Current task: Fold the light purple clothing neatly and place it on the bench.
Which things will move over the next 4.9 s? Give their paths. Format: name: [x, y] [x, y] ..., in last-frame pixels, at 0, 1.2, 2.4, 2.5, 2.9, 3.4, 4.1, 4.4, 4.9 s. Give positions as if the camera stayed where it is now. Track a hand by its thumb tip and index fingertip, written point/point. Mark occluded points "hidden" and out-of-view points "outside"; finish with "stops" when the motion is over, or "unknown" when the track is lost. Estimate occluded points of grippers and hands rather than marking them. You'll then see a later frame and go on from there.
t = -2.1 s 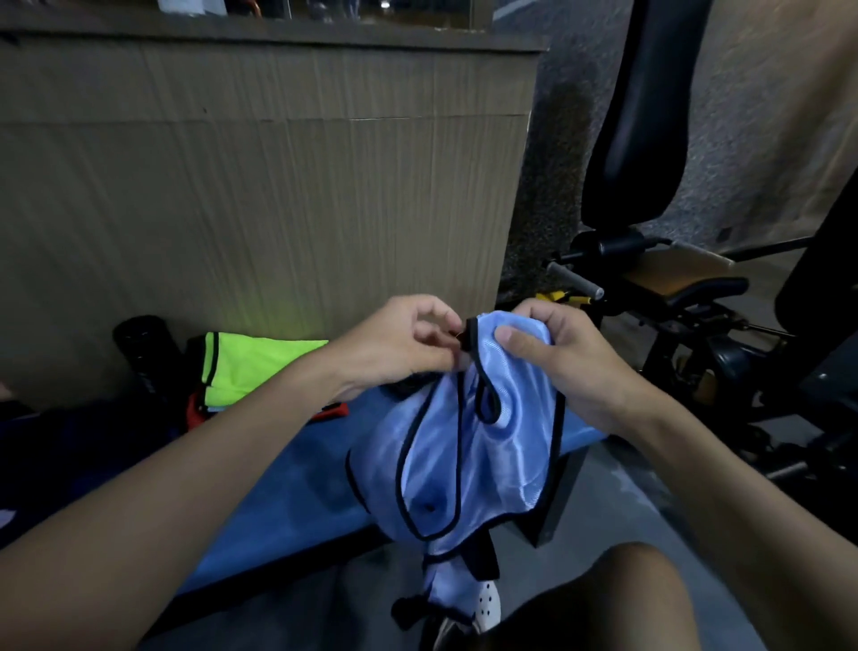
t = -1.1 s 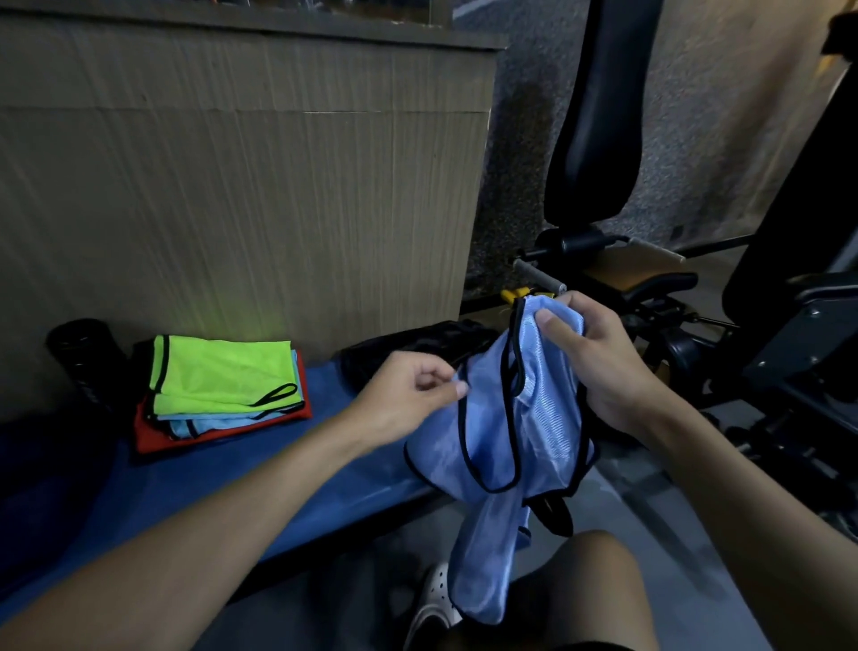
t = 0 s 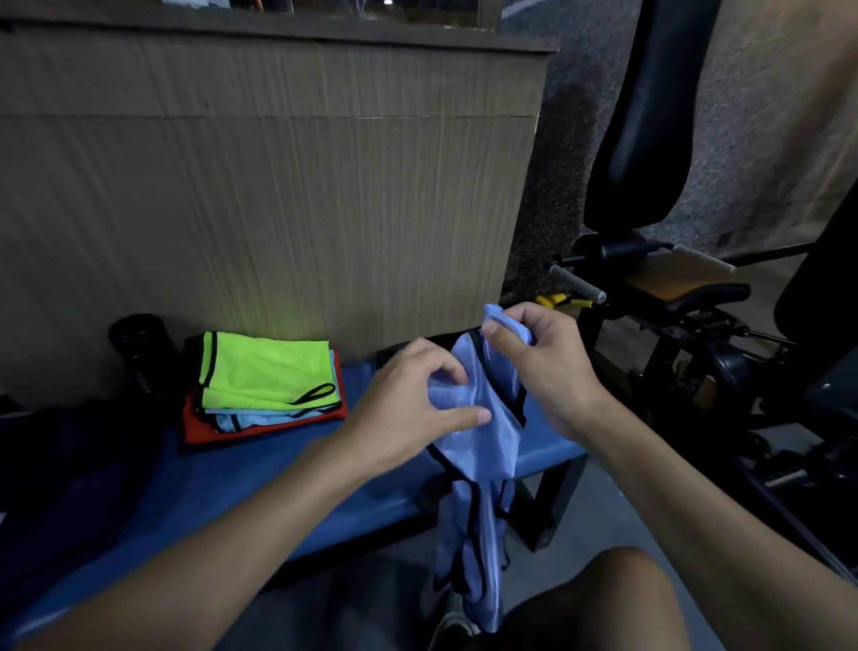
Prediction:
light purple satin vest with black trim: [480, 450] [473, 435] [431, 458] [432, 458] [432, 469] [446, 462] [450, 455] [443, 456] [457, 457]
left hand: [489, 415]/[465, 386] [471, 333]/[468, 341] [436, 292]/[416, 308] [438, 292]/[419, 308] [454, 296]/[436, 311] [449, 326]/[427, 332] [417, 325]/[404, 337] [412, 315]/[401, 338] [400, 323]/[405, 314]
right hand: [485, 322]/[493, 338] [502, 312]/[504, 332] [497, 310]/[466, 326] [480, 331]/[466, 330] [441, 345]/[447, 335] [455, 313]/[460, 309] [468, 321]/[479, 323] [472, 311]/[486, 318] [472, 324]/[496, 320]

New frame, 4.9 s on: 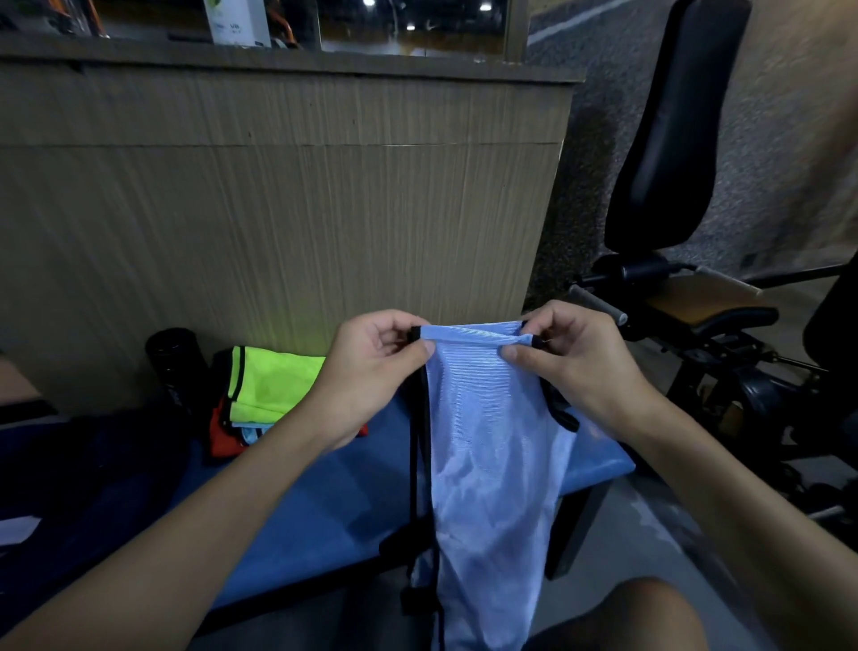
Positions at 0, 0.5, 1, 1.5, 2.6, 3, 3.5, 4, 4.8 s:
light purple satin vest with black trim: [485, 483] [461, 484] [484, 483] [458, 471] [450, 470] [470, 472] [458, 469] [471, 464] [394, 439]
left hand: [430, 347]/[436, 339] [430, 341]/[433, 337] [420, 360]/[423, 354] [413, 330]/[405, 303] [431, 326]/[399, 286] [428, 328]/[402, 281] [447, 337]/[417, 306] [445, 384]/[454, 391] [355, 377]/[353, 375]
right hand: [501, 350]/[525, 347] [500, 347]/[518, 352] [498, 357]/[509, 351] [498, 342]/[505, 314] [481, 325]/[487, 326] [480, 332]/[487, 322] [475, 323]/[487, 328] [470, 304]/[495, 311] [526, 295]/[535, 303]

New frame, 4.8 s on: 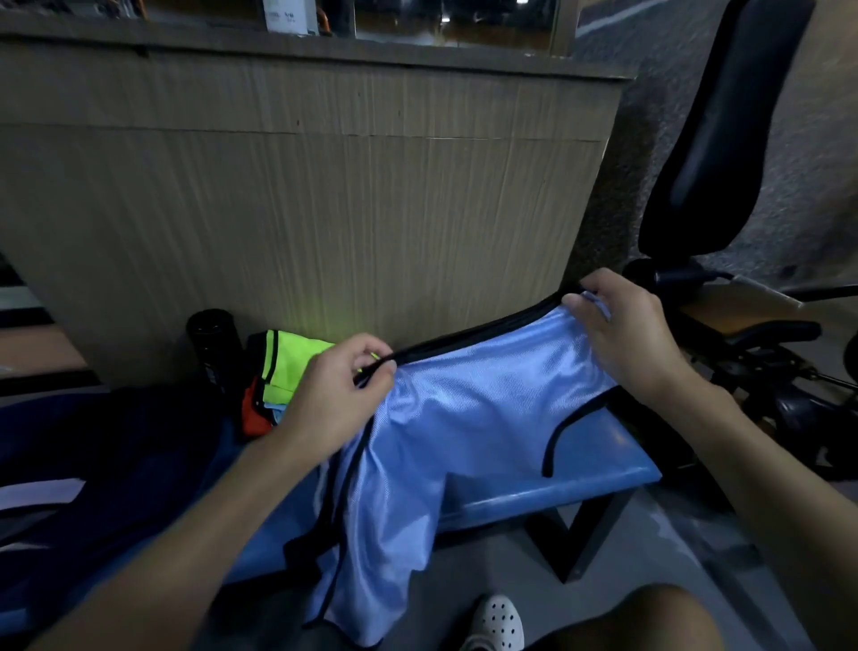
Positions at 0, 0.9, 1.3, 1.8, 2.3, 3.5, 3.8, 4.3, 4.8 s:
light purple satin vest with black trim: [429, 430] [473, 477] [461, 481] [463, 459] [417, 465] [405, 461] [402, 456] [408, 455] [443, 458]
left hand: [394, 366]/[392, 364] [485, 410]/[480, 403] [482, 402]/[480, 394] [278, 471]/[288, 463] [262, 482]/[256, 468] [277, 459]/[289, 447] [299, 454]/[294, 444] [299, 451]/[297, 432] [292, 462]/[310, 449]
right hand: [569, 295]/[578, 303] [550, 391]/[564, 373] [550, 396]/[570, 369] [393, 453]/[384, 451] [305, 469]/[303, 461] [321, 465]/[327, 457] [316, 443]/[327, 437] [316, 443]/[330, 435] [365, 514]/[364, 505]

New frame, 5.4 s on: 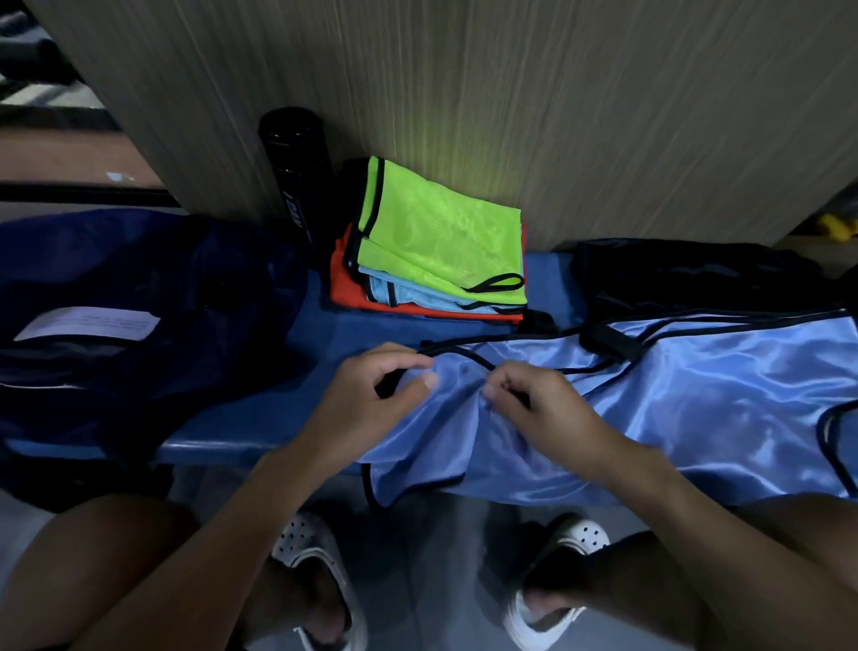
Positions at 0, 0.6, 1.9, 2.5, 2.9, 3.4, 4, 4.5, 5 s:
light purple satin vest with black trim: [623, 409] [622, 410] [599, 403] [620, 408] [620, 408] [601, 399] [607, 394] [587, 395] [549, 426]
left hand: [432, 378]/[435, 365] [430, 396]/[435, 370] [429, 380]/[415, 367] [408, 374]/[398, 380] [379, 360]/[410, 358] [385, 351]/[395, 339] [395, 334]/[415, 320] [377, 343]/[380, 340] [388, 374]/[389, 348]
right hand: [484, 390]/[488, 403] [471, 377]/[472, 368] [436, 374]/[423, 360] [470, 411]/[454, 406] [460, 391]/[443, 386] [438, 370]/[417, 356] [451, 366]/[434, 355] [405, 344]/[400, 310] [511, 403]/[488, 370]

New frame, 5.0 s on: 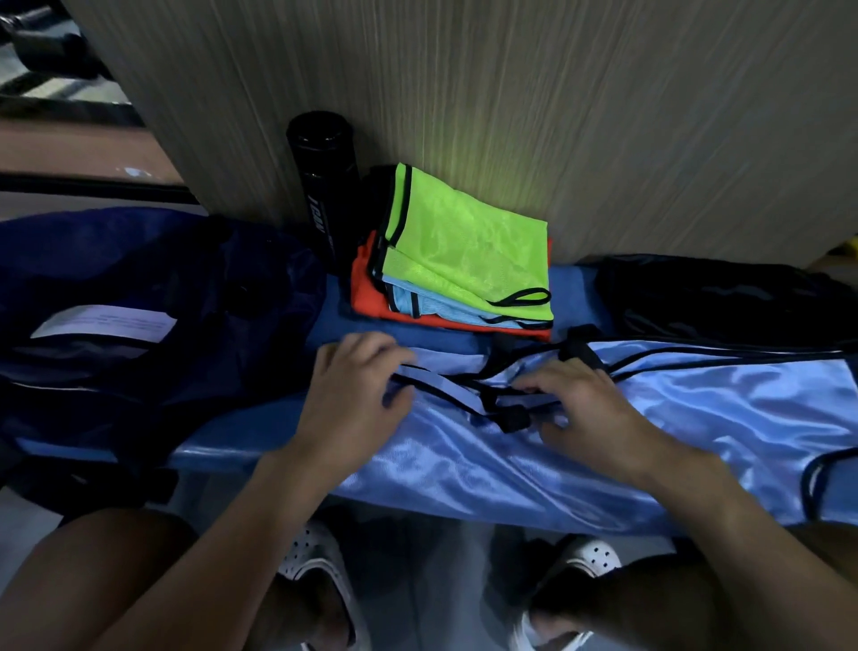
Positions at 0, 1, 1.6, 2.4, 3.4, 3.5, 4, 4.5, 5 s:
light purple satin vest with black trim: [576, 450] [572, 428] [567, 430] [614, 449] [665, 428] [666, 427] [568, 445] stops
left hand: [410, 388]/[411, 360] [429, 406]/[423, 369] [453, 417]/[445, 378] [733, 383]/[710, 369] [840, 350]/outside [822, 343]/[842, 355] [626, 373]/[653, 380] [704, 413]/[711, 368] [688, 393]/[686, 358]
right hand: [535, 422]/[511, 387] [535, 416]/[548, 386] [561, 400]/[577, 379] [811, 447]/[815, 429] outside outside [698, 464]/[701, 442] [736, 464]/[735, 413] [734, 444]/[729, 419]

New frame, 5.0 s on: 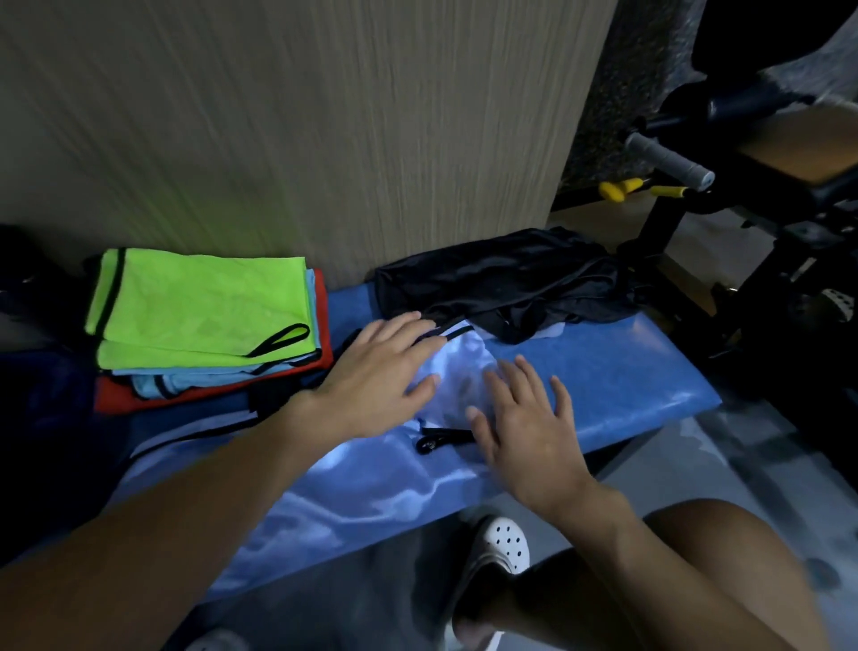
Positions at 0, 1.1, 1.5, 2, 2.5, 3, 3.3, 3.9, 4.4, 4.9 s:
light purple satin vest with black trim: [342, 470] [282, 487] [229, 517] [312, 485] [363, 459] [363, 471] [363, 471] [363, 458] [439, 389] [422, 410]
left hand: [435, 376]/[440, 342] [80, 595]/[82, 600] outside [175, 526]/[149, 507] [336, 498]/[313, 446] [379, 433]/[384, 393] [432, 383]/[463, 348] [427, 352]/[426, 341] [444, 278]/[435, 270] [338, 411]/[369, 369]
right hand: [473, 408]/[487, 382] [127, 472]/[126, 467] [53, 485]/[23, 490] [235, 410]/[217, 407] [340, 447]/[333, 423] [417, 404]/[425, 371] [477, 429]/[497, 403] [471, 407]/[486, 412] [524, 350]/[528, 341] [408, 483]/[424, 452]

